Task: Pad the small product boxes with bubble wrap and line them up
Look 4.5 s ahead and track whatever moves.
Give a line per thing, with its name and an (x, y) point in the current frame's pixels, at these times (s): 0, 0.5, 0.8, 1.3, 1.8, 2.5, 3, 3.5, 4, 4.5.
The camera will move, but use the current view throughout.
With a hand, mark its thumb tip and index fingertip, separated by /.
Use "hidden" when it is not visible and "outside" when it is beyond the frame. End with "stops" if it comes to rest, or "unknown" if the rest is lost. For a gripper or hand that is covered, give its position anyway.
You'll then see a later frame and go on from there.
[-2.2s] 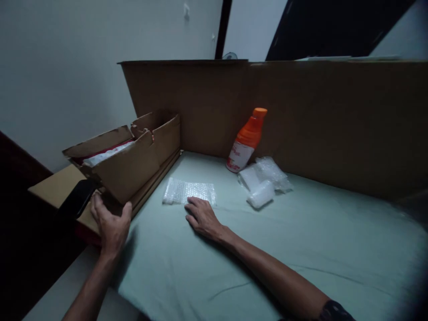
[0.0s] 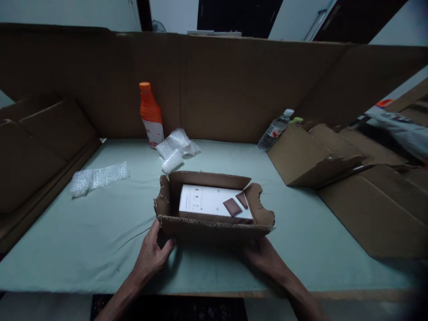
open cardboard box with white carton: (213, 212) (200, 171) (200, 168) (194, 166) stops
bubble wrap strip: (100, 177) (100, 177) (100, 177) (101, 176) (140, 193) (150, 220) (148, 218) (152, 229) (153, 226) (151, 231)
left hand: (172, 235)/(171, 221) (159, 193)/(160, 186) (161, 189)/(159, 178) (136, 176)/(133, 169) (151, 216)/(155, 215) (141, 239)/(145, 241) (139, 256)/(138, 241) (143, 263)/(148, 258) (146, 260)/(147, 247) (145, 253)/(148, 243)
right hand: (239, 243)/(232, 228) (219, 198)/(219, 192) (218, 196)/(219, 191) (216, 200)/(214, 191) (216, 200)/(213, 190) (195, 236)/(186, 229) (167, 247)/(161, 244) (165, 255)/(162, 255) (166, 256)/(162, 252) (168, 255)/(161, 248)

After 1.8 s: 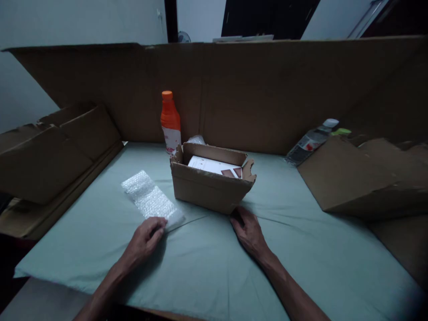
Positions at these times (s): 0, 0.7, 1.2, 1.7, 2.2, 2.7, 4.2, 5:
bubble wrap strip: (152, 201) (159, 231) (157, 229) (161, 242) (162, 239) (159, 244) (167, 256) (164, 256)
left hand: (161, 227)/(165, 227) (149, 252)/(153, 254) (146, 271)/(146, 254) (148, 280)/(154, 275) (151, 277)/(154, 263) (151, 268)/(156, 258) (149, 275)/(151, 260) (161, 254)/(161, 246)
right hand: (232, 218)/(230, 206) (206, 261)/(197, 251) (175, 265)/(168, 260) (172, 275)/(169, 274) (173, 275)/(169, 270) (174, 275)/(168, 266) (174, 260)/(171, 254) (174, 265)/(172, 256)

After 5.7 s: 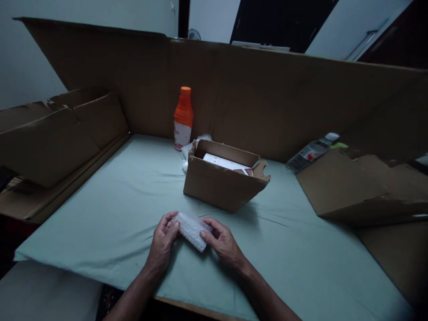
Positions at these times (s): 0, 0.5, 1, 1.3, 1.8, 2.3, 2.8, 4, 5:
bubble wrap strip: (192, 230) (213, 207) (224, 162) (217, 150) (210, 154) (202, 146) (206, 152) hidden hidden
left hand: (178, 219)/(178, 214) (179, 219)/(180, 216) (187, 228)/(189, 225) (187, 228)/(189, 225) (188, 227)/(190, 227) stops
right hand: (200, 232)/(196, 225) (223, 209)/(220, 202) (236, 159)/(233, 155) (228, 146)/(224, 144) (215, 151)/(212, 153) (202, 135)/(200, 137) (207, 145)/(205, 150) (196, 152)/(197, 154) (193, 152)/(193, 152)

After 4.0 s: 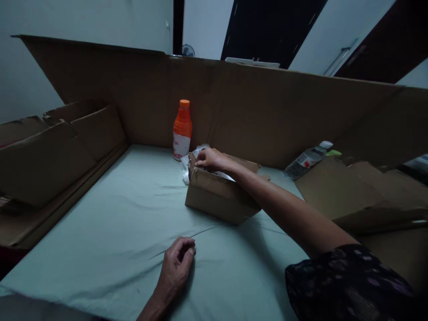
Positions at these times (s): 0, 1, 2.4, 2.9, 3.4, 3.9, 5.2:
open cardboard box with white carton: (221, 193) (221, 193) (234, 196) (219, 215) (197, 233) (132, 181) (124, 144)
bubble wrap strip: hidden hidden hidden (171, 194) (156, 218) hidden hidden
left hand: (192, 247)/(195, 246) (192, 247)/(195, 246) (201, 200)/(195, 186) (187, 234)/(174, 219) (163, 262)/(148, 240) unknown
right hand: (197, 165)/(197, 166) (194, 166)/(194, 166) (241, 215)/(243, 198) (240, 241)/(240, 221) (224, 252)/(223, 231) (157, 198)/(162, 176) (137, 195)/(138, 185)

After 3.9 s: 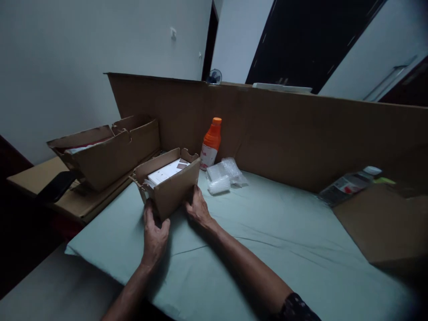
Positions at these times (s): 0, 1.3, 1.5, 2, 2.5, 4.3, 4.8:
open cardboard box with white carton: (169, 182) (160, 151) stops
open cardboard box with white carton: (381, 225) (381, 225) (381, 225) (381, 225) (368, 231) hidden hidden
curled bubble wrap piece: hidden hidden hidden hidden hidden (208, 192) (210, 246)
right hand: (185, 201)/(190, 183) (167, 196)/(168, 188) (175, 221)/(176, 209) (365, 227)/(367, 214) (367, 225)/(372, 234) unknown

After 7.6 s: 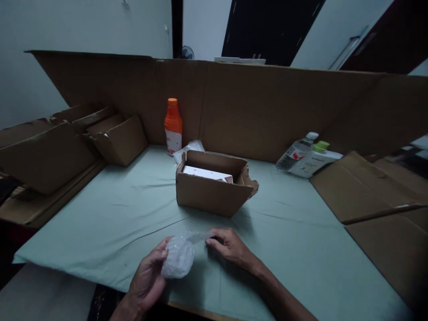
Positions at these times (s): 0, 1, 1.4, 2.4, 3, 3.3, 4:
curled bubble wrap piece: (181, 254) (191, 226) (193, 228) (194, 228) (192, 228) stops
left hand: (169, 251)/(174, 242) (150, 244)/(157, 237) (169, 253)/(168, 238) (176, 237)/(180, 232) (167, 240)/(168, 241) (163, 240)/(165, 240) (163, 238)/(165, 239)
right hand: (206, 238)/(202, 242) (209, 226)/(206, 229) (207, 227)/(206, 232) (205, 240)/(208, 245) stops

